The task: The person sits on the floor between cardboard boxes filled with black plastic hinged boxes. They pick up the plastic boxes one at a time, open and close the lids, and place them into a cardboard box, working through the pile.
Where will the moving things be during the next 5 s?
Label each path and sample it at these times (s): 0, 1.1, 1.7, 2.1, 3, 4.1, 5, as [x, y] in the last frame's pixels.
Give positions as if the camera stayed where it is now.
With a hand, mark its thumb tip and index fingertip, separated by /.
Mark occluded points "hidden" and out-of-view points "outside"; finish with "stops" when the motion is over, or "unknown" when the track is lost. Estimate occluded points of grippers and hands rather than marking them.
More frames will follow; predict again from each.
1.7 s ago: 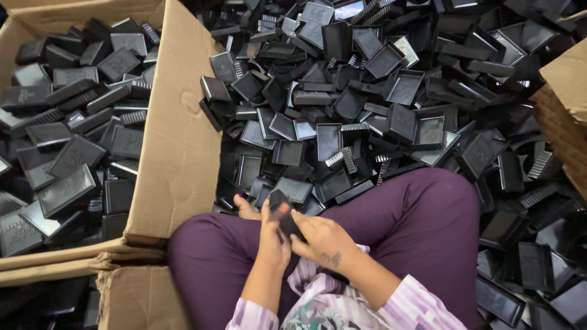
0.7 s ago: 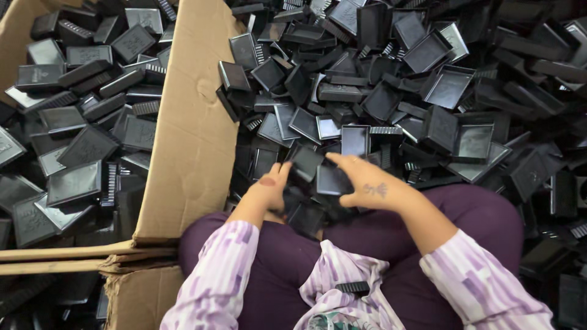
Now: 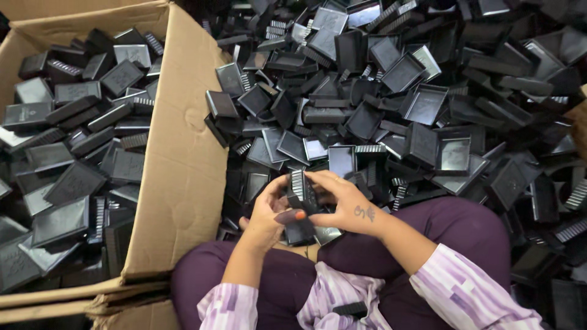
black plastic box: [301, 192] [40, 157] [72, 180] [72, 180] [72, 180] [72, 180] hidden
black plastic box: hidden hidden [309, 188] [342, 145] [297, 179] [327, 226] hidden
black plastic box half: hidden hidden [279, 190] [288, 188] [291, 186] [319, 226] hidden
left hand: [299, 210]/[295, 173] [190, 165]/[134, 148] [277, 216]/[266, 187] [299, 226]/[290, 182] [303, 203]/[299, 175] [322, 201]/[337, 209] [278, 153]/[252, 128]
right hand: [312, 221]/[304, 174] [292, 213]/[279, 179] [308, 208]/[316, 170] [356, 135]/[342, 116] [304, 197]/[299, 162] [318, 181]/[328, 195] [315, 126]/[305, 110]

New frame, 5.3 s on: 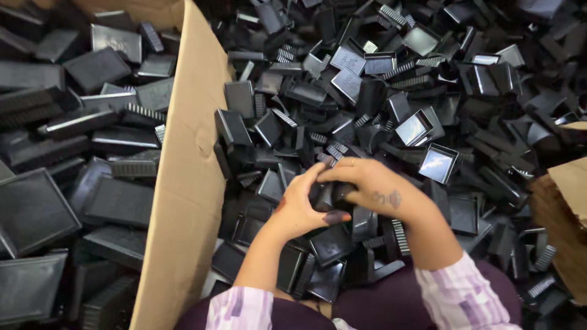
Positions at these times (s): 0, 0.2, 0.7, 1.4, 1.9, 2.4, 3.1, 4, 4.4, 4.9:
black embossed plastic box: [330, 194] [326, 177] [331, 177] [299, 72] [19, 134] stops
black ribbed plastic box: hidden hidden hidden hidden [274, 159] [295, 171] [304, 182] [325, 179] [305, 178] [336, 219]
left hand: [341, 217]/[324, 164] [335, 189]/[325, 173] [302, 174]/[323, 158] [250, 150]/[245, 142] [245, 151]/[248, 147] [293, 170]/[294, 152] [280, 157]/[309, 161] [320, 161]/[328, 161] [290, 160]/[321, 161] [347, 195]/[361, 208]
right hand: [348, 191]/[327, 168] [338, 169]/[347, 146] [329, 203]/[337, 170] [272, 126]/[289, 78] [294, 174]/[295, 162] [319, 194]/[325, 171] [306, 198]/[313, 165] [320, 199]/[337, 161] [310, 206]/[316, 166] [349, 177]/[341, 187]

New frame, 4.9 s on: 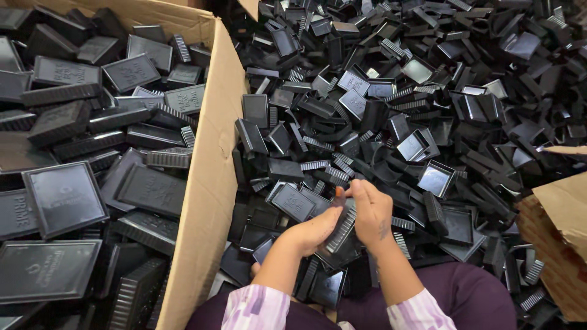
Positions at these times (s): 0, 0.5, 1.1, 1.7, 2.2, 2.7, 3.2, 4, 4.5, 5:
black ribbed plastic box: [340, 226] [344, 216] [325, 182] [331, 191] [351, 194] [343, 197] [345, 209] [348, 213] [314, 186] [320, 188]
left hand: [351, 204]/[363, 218] [348, 244]/[349, 212] [319, 196]/[316, 171] [344, 216]/[322, 176] [342, 235]/[334, 174] [345, 218]/[338, 183] [338, 234]/[343, 193] [337, 236]/[342, 193] [328, 196]/[318, 177] [331, 195]/[322, 174]
right hand: [355, 185]/[346, 195] [356, 178]/[357, 194] [373, 129]/[343, 156] [351, 152]/[325, 152] [338, 224]/[341, 175] [334, 228]/[345, 185] [347, 244]/[349, 195] [343, 244]/[348, 190] [333, 200]/[333, 184] [335, 198]/[337, 182]

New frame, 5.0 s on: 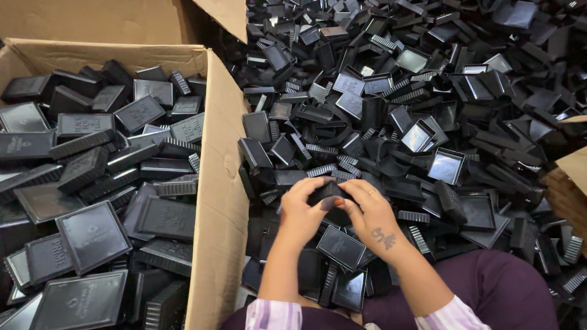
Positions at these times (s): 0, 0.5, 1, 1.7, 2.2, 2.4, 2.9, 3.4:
black ribbed plastic box: [327, 192] [319, 198] [315, 199] [341, 197] [345, 206] [348, 192] [355, 190] [357, 202]
left hand: [340, 197]/[328, 178] [316, 180]/[309, 192] [307, 176]/[304, 190] [357, 216]/[340, 171] [358, 229]/[342, 169] [366, 209]/[342, 173] [360, 207]/[343, 180] [357, 218]/[334, 165]
right hand: [344, 200]/[344, 184] [329, 209]/[327, 192] [324, 208]/[323, 190] [349, 228]/[341, 192] [356, 239]/[345, 197] [346, 223]/[355, 164] [362, 203]/[356, 171] [364, 173]/[358, 193]

